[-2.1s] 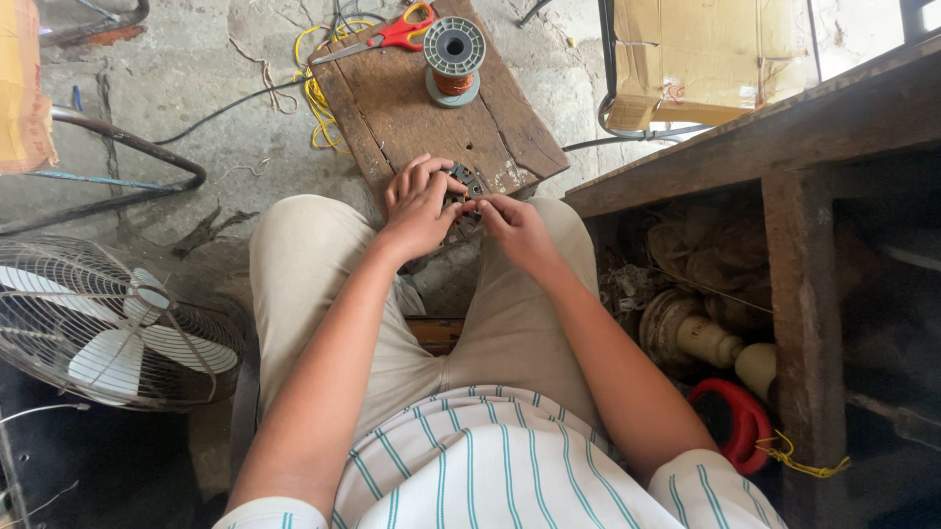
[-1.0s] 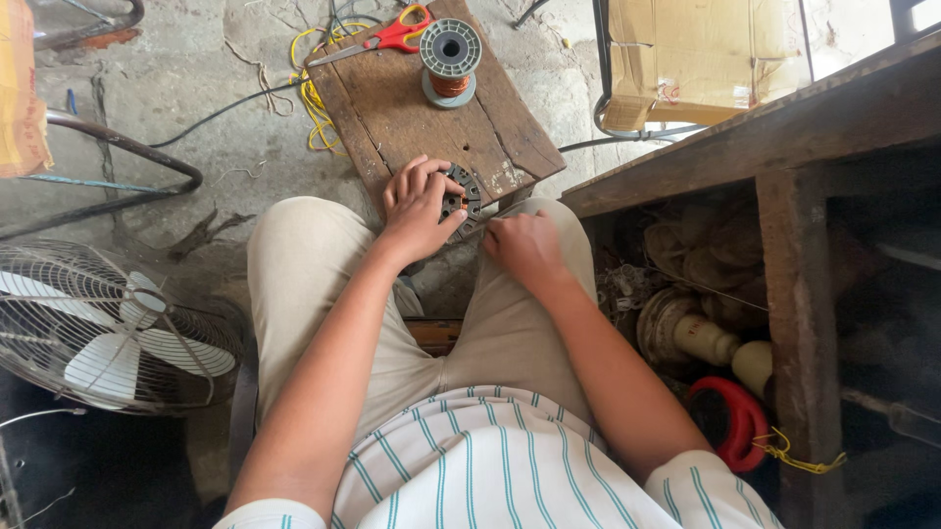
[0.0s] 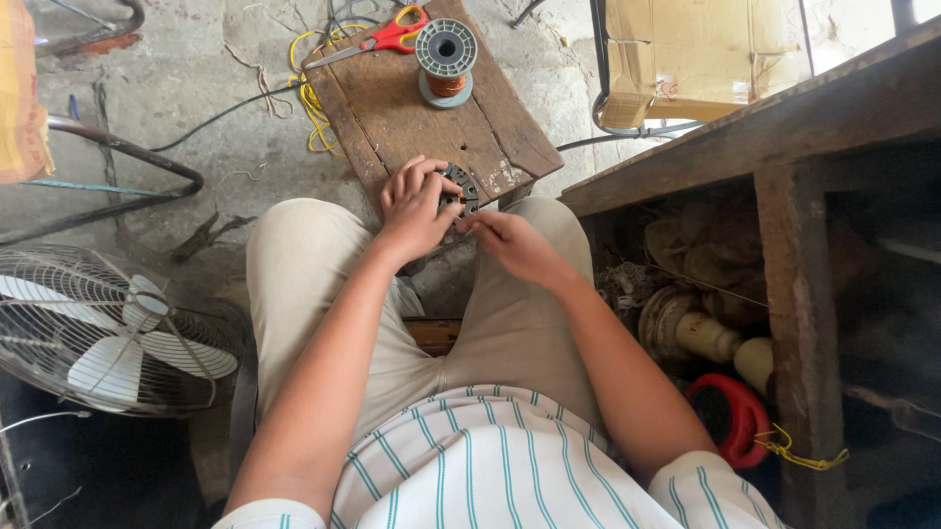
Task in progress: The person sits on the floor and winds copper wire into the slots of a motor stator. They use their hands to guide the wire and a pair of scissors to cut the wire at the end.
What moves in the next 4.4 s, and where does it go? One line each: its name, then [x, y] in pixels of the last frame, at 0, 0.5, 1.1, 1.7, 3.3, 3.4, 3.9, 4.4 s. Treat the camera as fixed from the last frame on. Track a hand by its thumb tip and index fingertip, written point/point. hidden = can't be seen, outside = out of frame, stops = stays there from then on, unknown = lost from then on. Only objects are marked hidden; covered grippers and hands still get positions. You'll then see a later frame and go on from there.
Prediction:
thin copper wire strand: [465, 217] [485, 207] [502, 200] hidden hidden hidden hidden hidden
left hand: [457, 210]/[454, 191] [463, 224]/[456, 191] [472, 215]/[464, 187] [464, 217]/[457, 187] [462, 227]/[457, 198] stops
right hand: [472, 230]/[461, 231] [492, 206]/[482, 214] [517, 214]/[517, 191] unknown

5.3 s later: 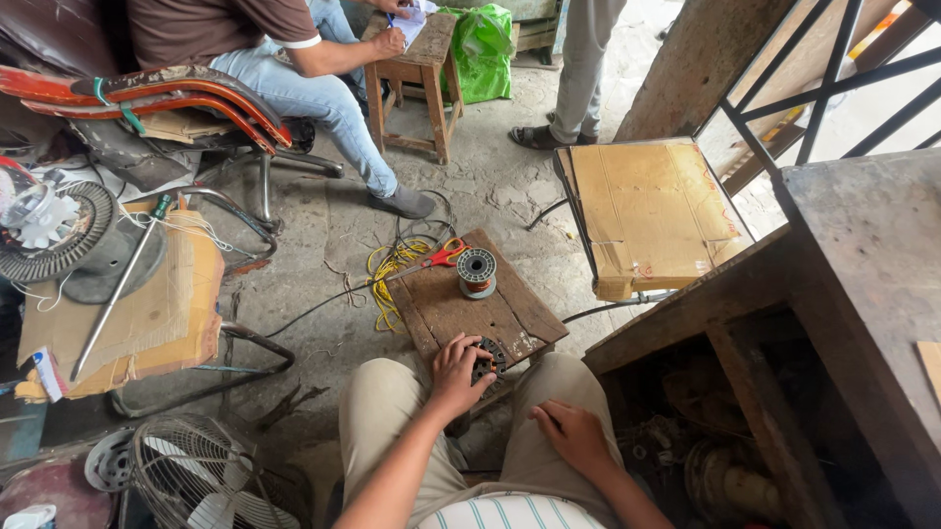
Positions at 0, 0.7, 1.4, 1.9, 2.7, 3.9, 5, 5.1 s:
right hand: [537, 412]/[536, 416] [572, 419]/[551, 434] [563, 425]/[553, 431] [555, 418]/[547, 421] [551, 390]/[545, 405] [534, 380]/[540, 384] [505, 389]/[509, 387] [498, 391]/[503, 390]

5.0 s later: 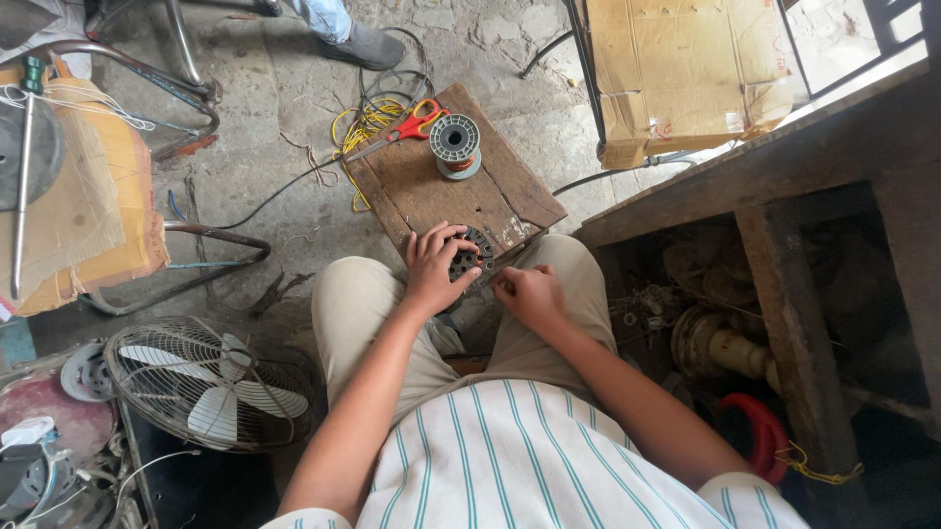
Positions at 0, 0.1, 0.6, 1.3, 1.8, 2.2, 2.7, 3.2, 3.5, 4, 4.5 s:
thin copper wire strand: [490, 275] [486, 276] [478, 287] [476, 267] [474, 263] [485, 270] [497, 274] [482, 276] [486, 294] [488, 290] [480, 284]
right hand: [496, 289]/[501, 286] [489, 290]/[495, 288] [489, 312]/[480, 303] [480, 276]/[471, 278] [489, 268]/[473, 257] [507, 267]/[495, 269] [509, 284]/[522, 293] [466, 297]/[474, 299] [497, 317]/[491, 316] [504, 315]/[489, 306] [501, 303]/[480, 292]

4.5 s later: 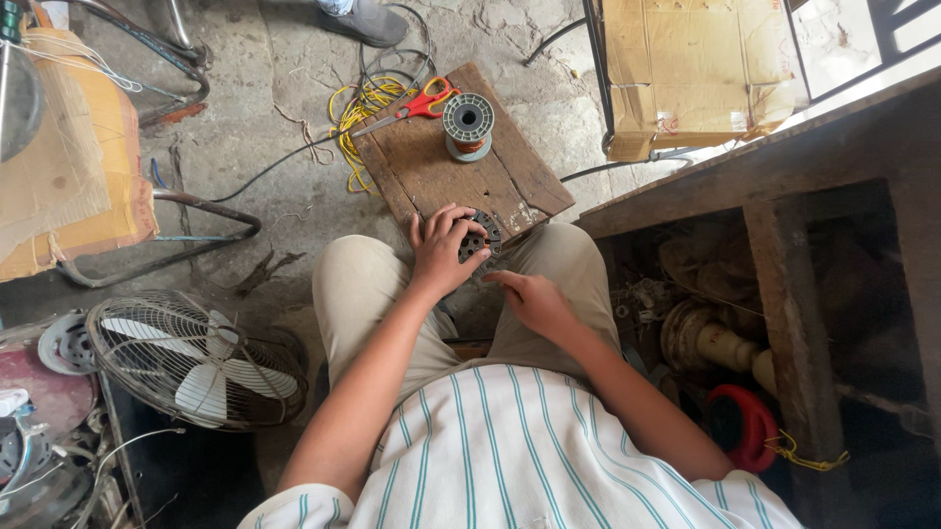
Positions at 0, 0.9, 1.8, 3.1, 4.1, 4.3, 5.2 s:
thin copper wire strand: [487, 269] [484, 247] [499, 259] [492, 244] [487, 263] [483, 268] [487, 248]
right hand: [507, 289]/[486, 277] [502, 255]/[482, 254] [501, 267]/[512, 274] [500, 243]/[487, 248] [484, 287]/[489, 294] [490, 291]/[489, 287] [489, 249]/[480, 261]

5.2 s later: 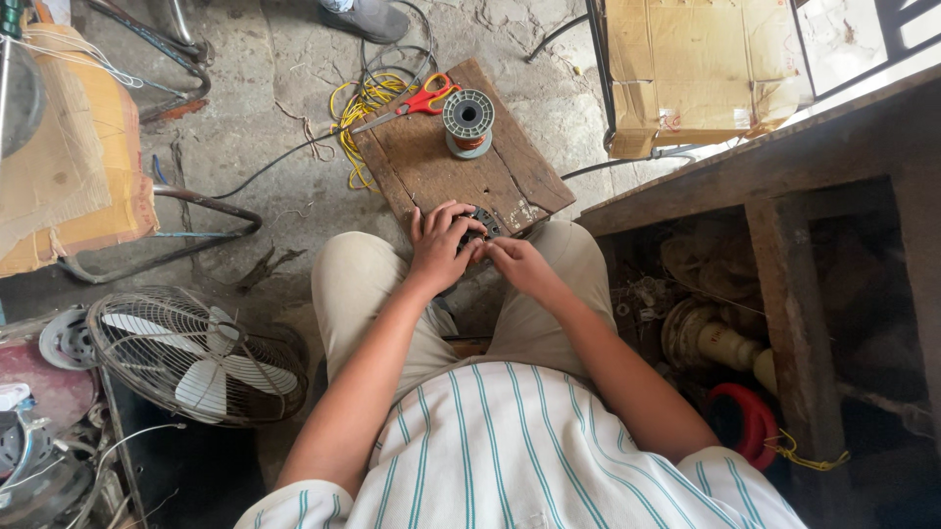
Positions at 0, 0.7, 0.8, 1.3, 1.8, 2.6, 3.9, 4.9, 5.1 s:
thin copper wire strand: [487, 245] [503, 256] [499, 256] [483, 263] [488, 267] [484, 270] [506, 228] [487, 261] [487, 262]
right hand: [489, 246]/[479, 258] [510, 272]/[513, 274] [506, 270]/[512, 273] [487, 286]/[491, 289] [499, 285]/[486, 278] [494, 288]/[482, 287] [512, 240]/[506, 246] [483, 275]/[496, 284] [484, 279]/[490, 282]

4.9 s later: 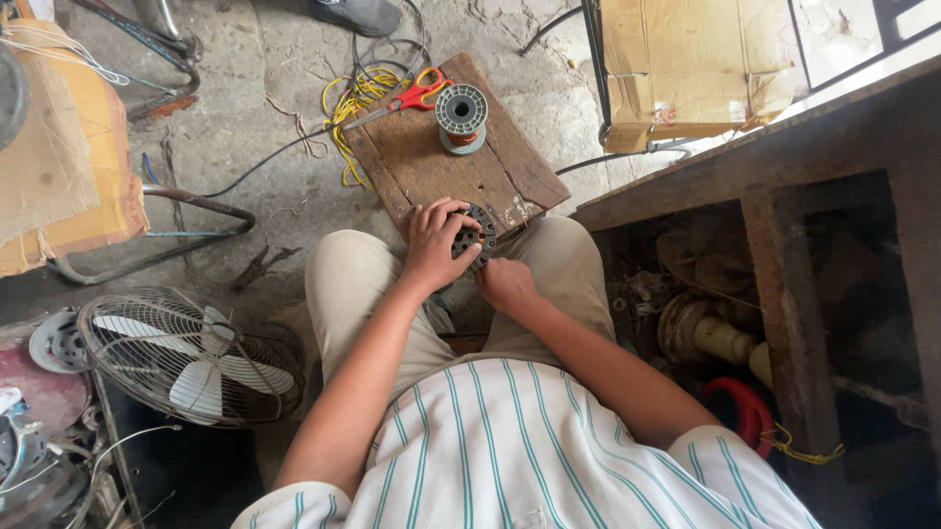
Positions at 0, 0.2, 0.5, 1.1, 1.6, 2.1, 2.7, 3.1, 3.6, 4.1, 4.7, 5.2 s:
thin copper wire strand: [482, 259] [483, 259] [484, 260] [489, 239] [510, 248] [504, 246] [489, 257] [491, 256] [489, 254] [480, 251] [477, 240] [478, 243]
right hand: [479, 273]/[492, 282] [480, 277]/[486, 279] [489, 276]/[485, 274] [492, 242]/[485, 251] [509, 269]/[512, 265] [502, 260]/[512, 265] [489, 288]/[486, 280] [498, 286]/[488, 278] [494, 279]/[493, 276] [482, 259]/[477, 262] [485, 246]/[480, 249] [481, 256]/[486, 256]

